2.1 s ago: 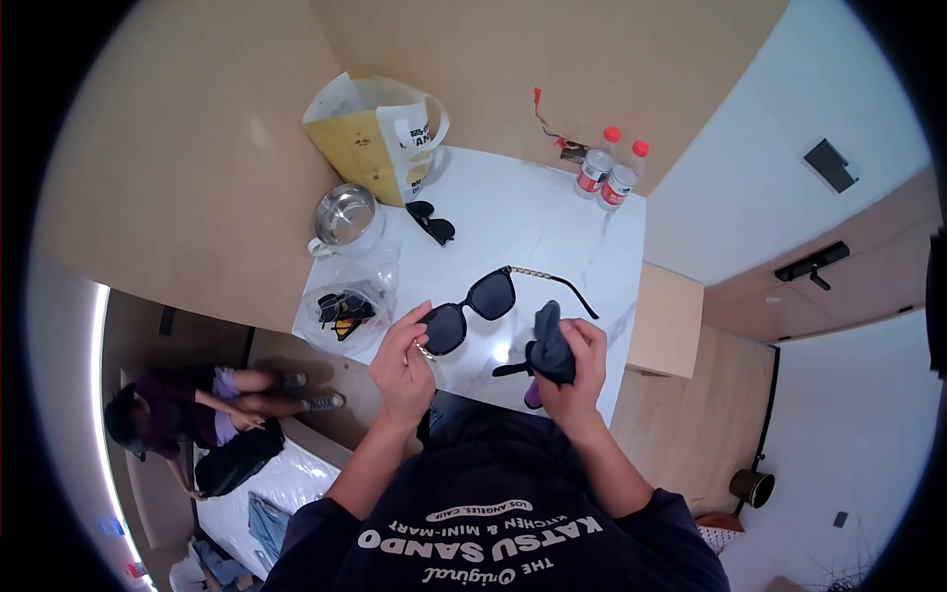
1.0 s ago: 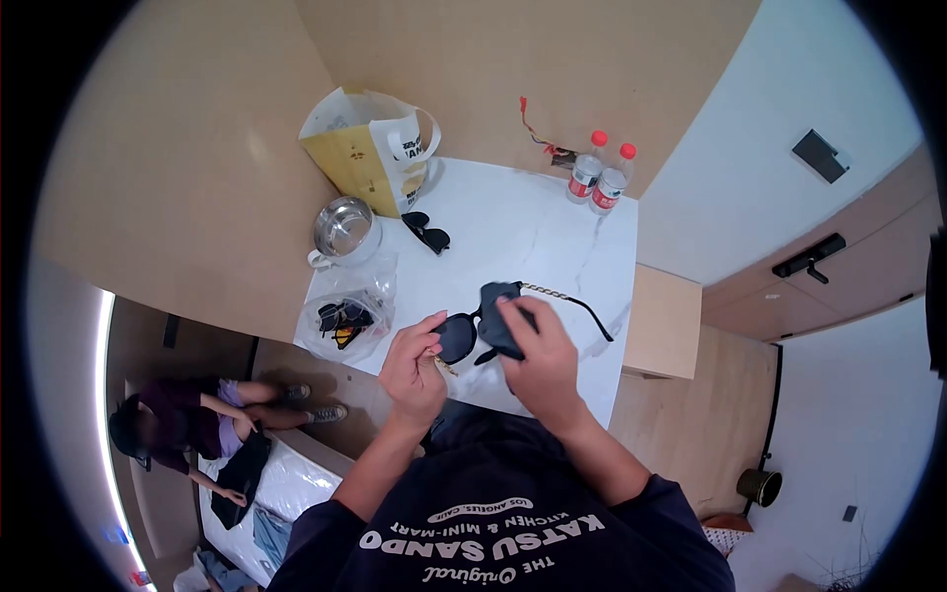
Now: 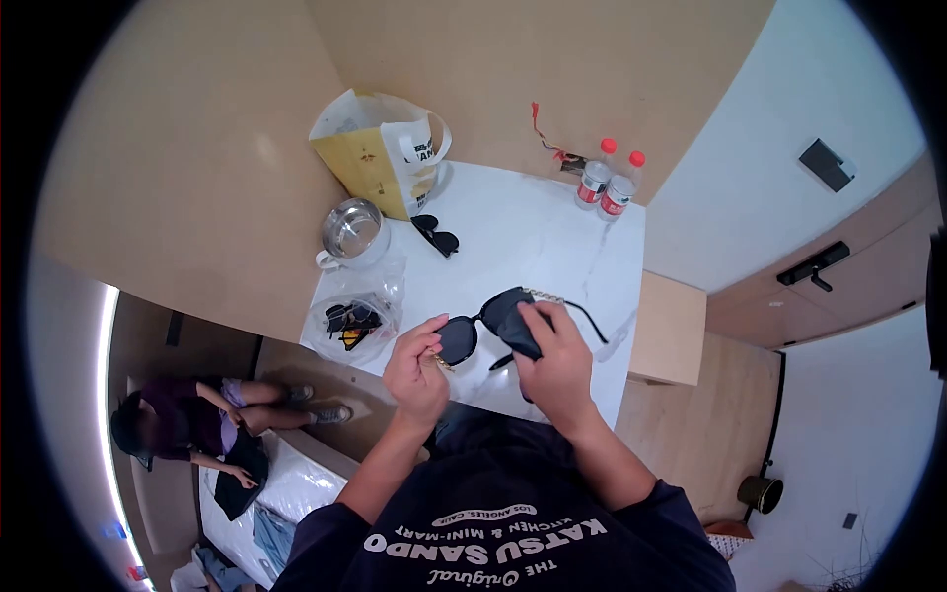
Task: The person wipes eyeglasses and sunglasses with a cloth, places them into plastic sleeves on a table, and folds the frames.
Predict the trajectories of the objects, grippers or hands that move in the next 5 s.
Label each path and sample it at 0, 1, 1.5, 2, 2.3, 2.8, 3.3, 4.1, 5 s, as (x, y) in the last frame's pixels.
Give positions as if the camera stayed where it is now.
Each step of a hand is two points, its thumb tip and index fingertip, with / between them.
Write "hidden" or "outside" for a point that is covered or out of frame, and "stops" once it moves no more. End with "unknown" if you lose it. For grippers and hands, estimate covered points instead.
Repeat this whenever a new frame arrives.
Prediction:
black sunglasses with gold chain arms: (476, 318) (479, 307) (479, 300) (482, 302) (485, 294) (484, 299) (480, 305) (488, 292) (486, 298)
gray and purple cleaning cloth: (519, 332) (471, 366) (479, 348) (463, 342) (474, 337) (465, 342) (464, 349) (549, 294) (544, 283)
left hand: (423, 341)/(433, 335) (428, 334)/(434, 327) (431, 335)/(434, 332) (429, 336)/(431, 331) (427, 332)/(432, 328) (430, 320)/(432, 317) (427, 322)/(428, 319) (443, 324)/(456, 333) (444, 324)/(455, 327)
right hand: (520, 347)/(520, 308) (484, 384)/(467, 345) (487, 370)/(474, 328) (477, 370)/(464, 328) (483, 364)/(476, 318) (477, 367)/(464, 322) (475, 374)/(459, 331) (547, 312)/(554, 271) (542, 301)/(547, 257)

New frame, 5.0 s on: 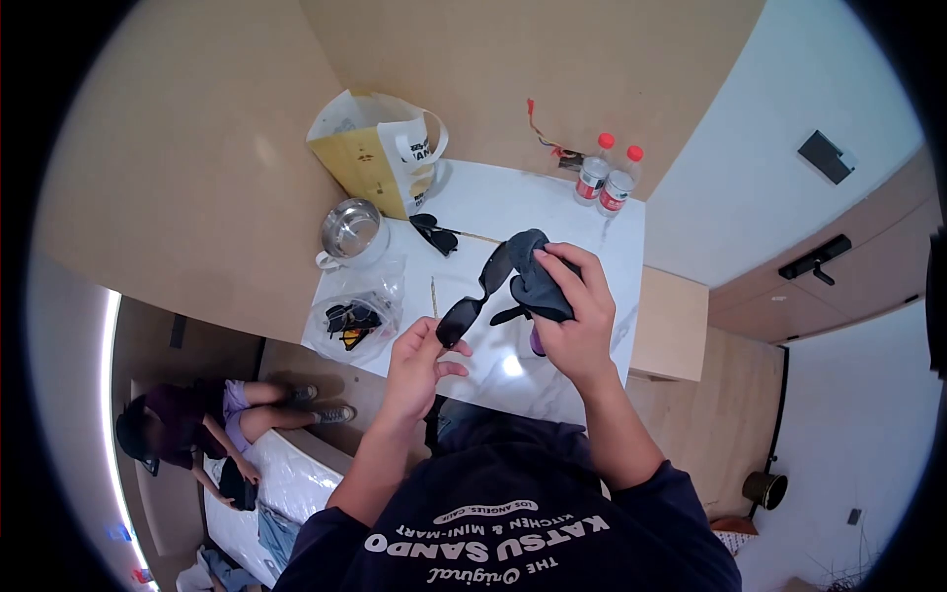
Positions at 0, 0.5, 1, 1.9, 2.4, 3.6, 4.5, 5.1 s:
black sunglasses with gold chain arms: (482, 296) (460, 311) (457, 311) (473, 311) (481, 327) (489, 310) (487, 311) (497, 308)
gray and purple cleaning cloth: (539, 280) (555, 290) (534, 315) (561, 325) (563, 334) (545, 300) (514, 320) (535, 299)
left hand: (441, 323)/(451, 325) (421, 314)/(424, 329) (398, 306)/(402, 317) (413, 321)/(429, 314) (428, 327)/(441, 325) (439, 329)/(449, 337) (449, 333)/(457, 344) (446, 332)/(456, 340)
right hand: (537, 297)/(540, 253) (550, 307)/(553, 258) (531, 333)/(533, 289) (564, 334)/(553, 282) (569, 343)/(542, 292) (538, 318)/(546, 271) (525, 330)/(519, 287) (540, 317)/(536, 270)

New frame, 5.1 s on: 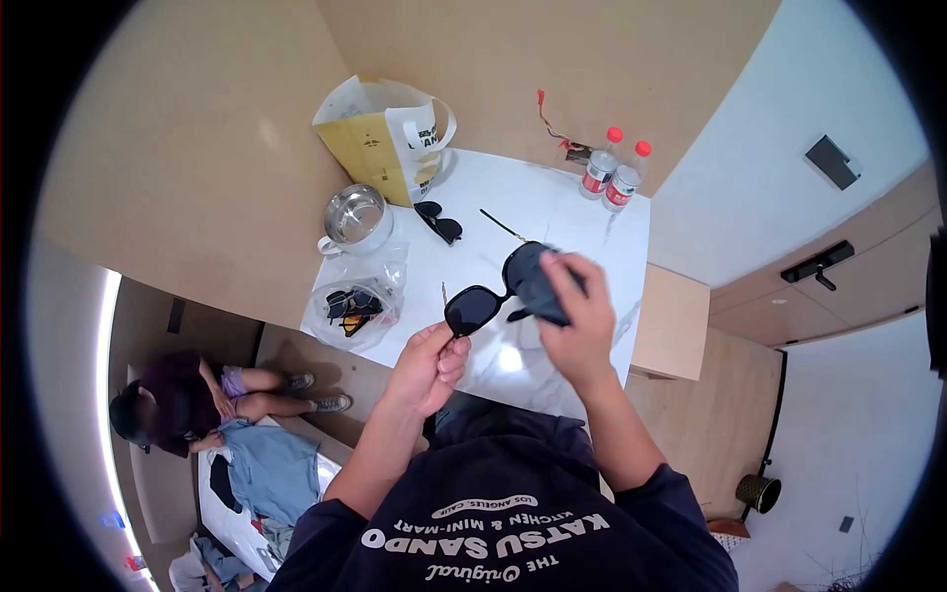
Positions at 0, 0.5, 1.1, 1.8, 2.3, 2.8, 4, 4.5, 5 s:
black sunglasses with gold chain arms: (502, 296) (497, 284) (505, 289) (492, 282) (498, 293) (499, 295) (511, 320) (510, 338) (510, 332)
gray and purple cleaning cloth: (542, 287) (502, 326) (488, 332) (508, 316) (485, 339) (479, 342) (570, 361) stops
left hand: (450, 319)/(460, 327) (447, 316)/(459, 324) (455, 323)/(463, 337) (452, 323)/(459, 339) (451, 325)/(457, 343) (453, 326)/(457, 344) (459, 332)/(473, 342) (456, 336)/(463, 330) (451, 332)/(465, 321)
right hand: (545, 306)/(544, 258) (516, 345)/(494, 300) (510, 353)/(484, 311) (513, 342)/(491, 295) (506, 356)/(478, 315) (501, 358)/(472, 314) (558, 300)/(550, 291) (566, 301)/(548, 301) (556, 312)/(548, 302)

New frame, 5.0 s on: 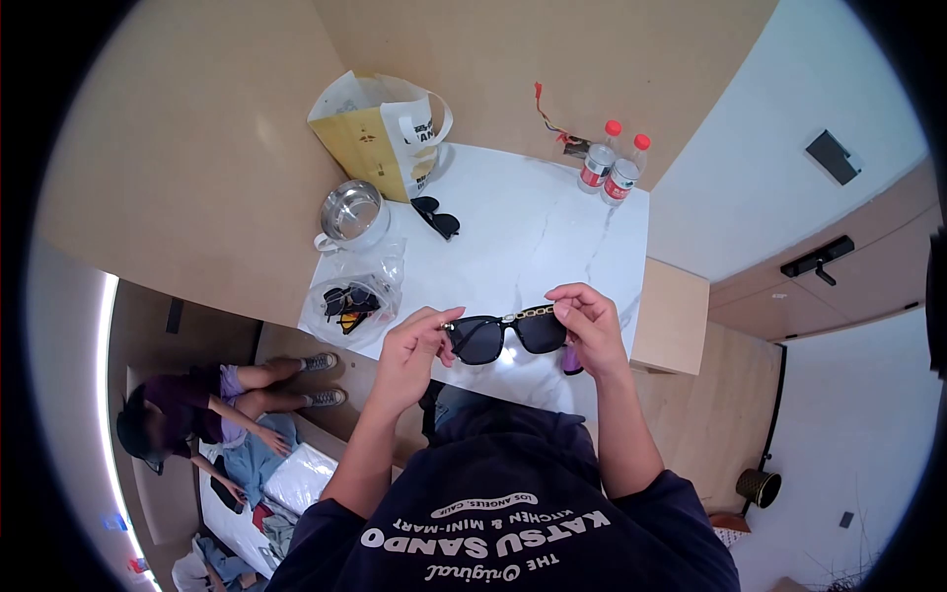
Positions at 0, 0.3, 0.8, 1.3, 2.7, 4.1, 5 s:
black sunglasses with gold chain arms: (507, 329) (497, 330) (410, 319) (337, 323) (346, 306) stops
gray and purple cleaning cloth: (571, 358) (571, 358) (571, 358) (571, 358) (558, 312) (564, 306) (569, 287)
plain black sunglasses: (435, 218) (435, 218) (435, 218) (435, 218) (435, 218) (487, 245) (518, 295)
left hand: (448, 329)/(462, 317) (445, 323)/(456, 320) (361, 323)/(375, 325) (302, 333)/(311, 337) (316, 292)/(316, 295) (476, 250)/(476, 247) (519, 302)/(528, 288)
right hand: (555, 307)/(546, 298) (542, 310)/(536, 299) (517, 321)/(510, 311) (514, 331)/(509, 325) (546, 325)/(552, 317) (566, 324)/(576, 301) (550, 317)/(551, 312)

